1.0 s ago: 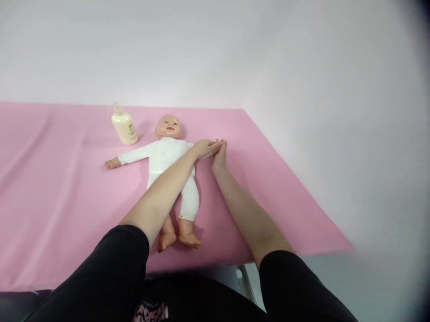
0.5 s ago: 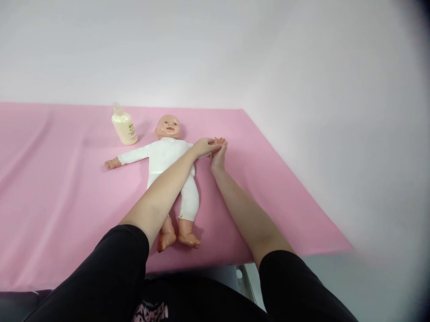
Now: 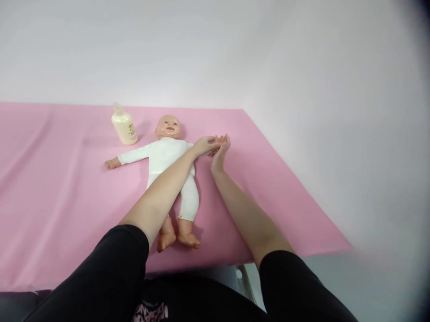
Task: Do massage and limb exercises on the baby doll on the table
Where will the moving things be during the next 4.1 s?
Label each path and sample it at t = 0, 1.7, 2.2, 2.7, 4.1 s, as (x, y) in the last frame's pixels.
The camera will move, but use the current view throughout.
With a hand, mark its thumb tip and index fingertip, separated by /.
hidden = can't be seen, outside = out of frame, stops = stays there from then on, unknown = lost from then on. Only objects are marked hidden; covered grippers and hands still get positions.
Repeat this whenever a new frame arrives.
left hand: (224, 144)/(220, 146) (218, 136)/(220, 146) (222, 142)/(221, 150) (225, 141)/(219, 154) (217, 138)/(217, 148)
right hand: (226, 141)/(225, 133) (215, 141)/(219, 135) unknown

